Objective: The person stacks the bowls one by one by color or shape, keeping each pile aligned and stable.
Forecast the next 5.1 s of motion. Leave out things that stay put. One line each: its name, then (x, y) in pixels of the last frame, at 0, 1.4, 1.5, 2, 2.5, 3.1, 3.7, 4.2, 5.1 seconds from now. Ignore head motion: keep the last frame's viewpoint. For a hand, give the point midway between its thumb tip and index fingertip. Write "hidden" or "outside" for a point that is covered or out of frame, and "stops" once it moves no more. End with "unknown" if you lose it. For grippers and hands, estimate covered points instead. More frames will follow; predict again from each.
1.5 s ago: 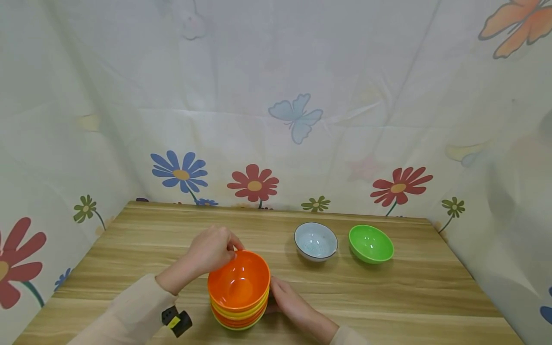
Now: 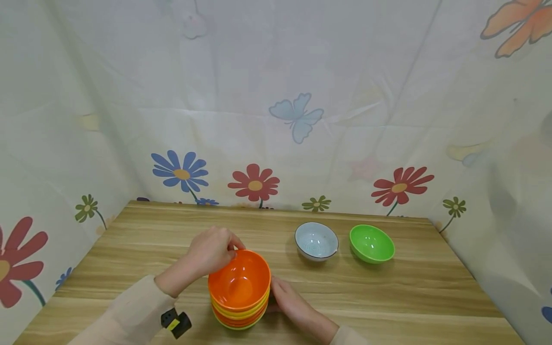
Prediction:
left hand: (245, 250) (229, 245) (228, 246) (222, 257) (221, 269) (224, 278) stops
right hand: (264, 275) (264, 274) (264, 274) (264, 274) (264, 275) (265, 275) (265, 275) (269, 270) (278, 257)

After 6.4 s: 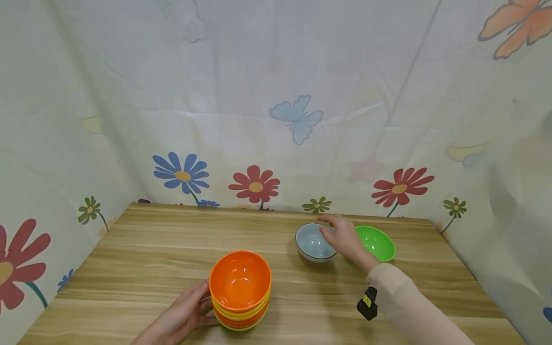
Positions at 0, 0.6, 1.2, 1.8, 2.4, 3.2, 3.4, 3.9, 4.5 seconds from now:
right hand: (321, 222) (330, 225) (331, 232) (334, 236) (335, 235) (335, 235) (334, 235) (333, 234) (325, 232)

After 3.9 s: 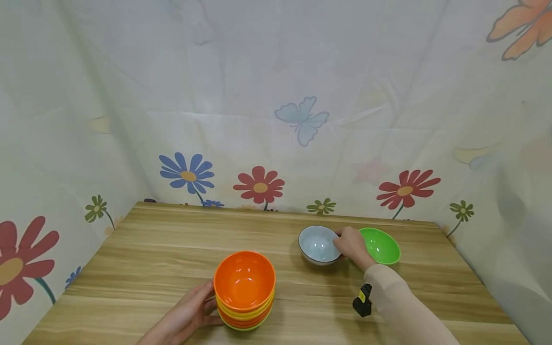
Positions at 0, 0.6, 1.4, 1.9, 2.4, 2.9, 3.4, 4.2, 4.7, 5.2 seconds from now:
light blue ceramic bowl: (320, 245) (314, 245) (302, 242) (289, 235) (271, 242) (256, 255) (248, 268) (247, 273) stops
right hand: (337, 235) (330, 233) (317, 228) (307, 220) (287, 221) (274, 233) (265, 241) (262, 244) stops

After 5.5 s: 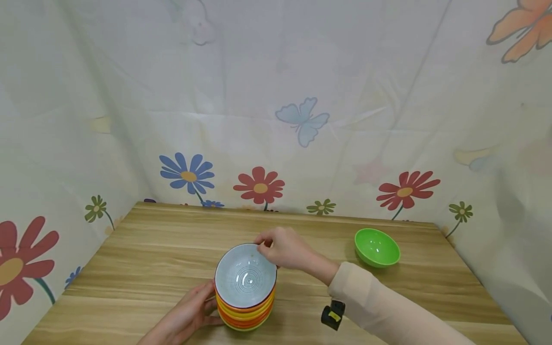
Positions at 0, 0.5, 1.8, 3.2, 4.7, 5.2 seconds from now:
right hand: (261, 246) (262, 246) (263, 248) (282, 244) (359, 227) (378, 230)

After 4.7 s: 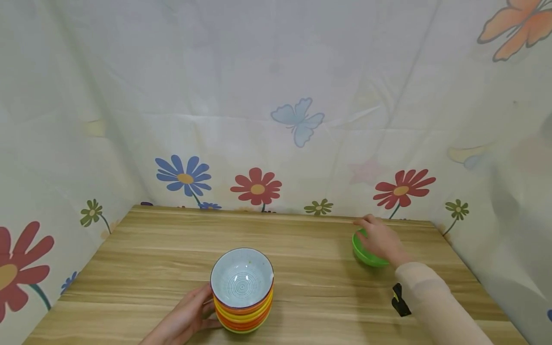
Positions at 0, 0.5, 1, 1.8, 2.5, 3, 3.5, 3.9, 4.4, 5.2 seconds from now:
green plastic bowl: (370, 251) (370, 251) (374, 247) (375, 247) (374, 248) (370, 248) (366, 249) (357, 250) (345, 253) (321, 243)
right hand: (357, 226) (376, 229) (383, 232) (392, 239) (392, 240) (387, 238) (381, 239) (372, 237) (358, 237) (332, 222)

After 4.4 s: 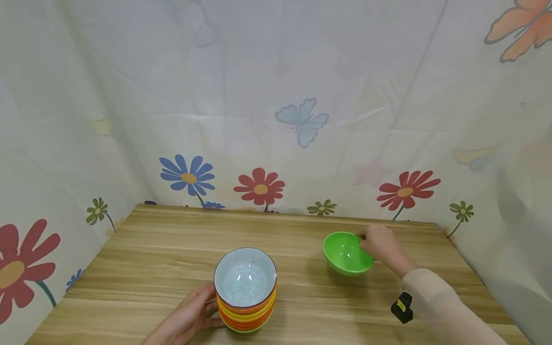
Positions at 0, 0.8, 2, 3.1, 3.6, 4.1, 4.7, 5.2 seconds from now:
green plastic bowl: (348, 254) (324, 244) (282, 243) (253, 262) (246, 267) (245, 271) stops
right hand: (361, 238) (335, 223) (295, 219) (268, 234) (263, 238) (263, 240) stops

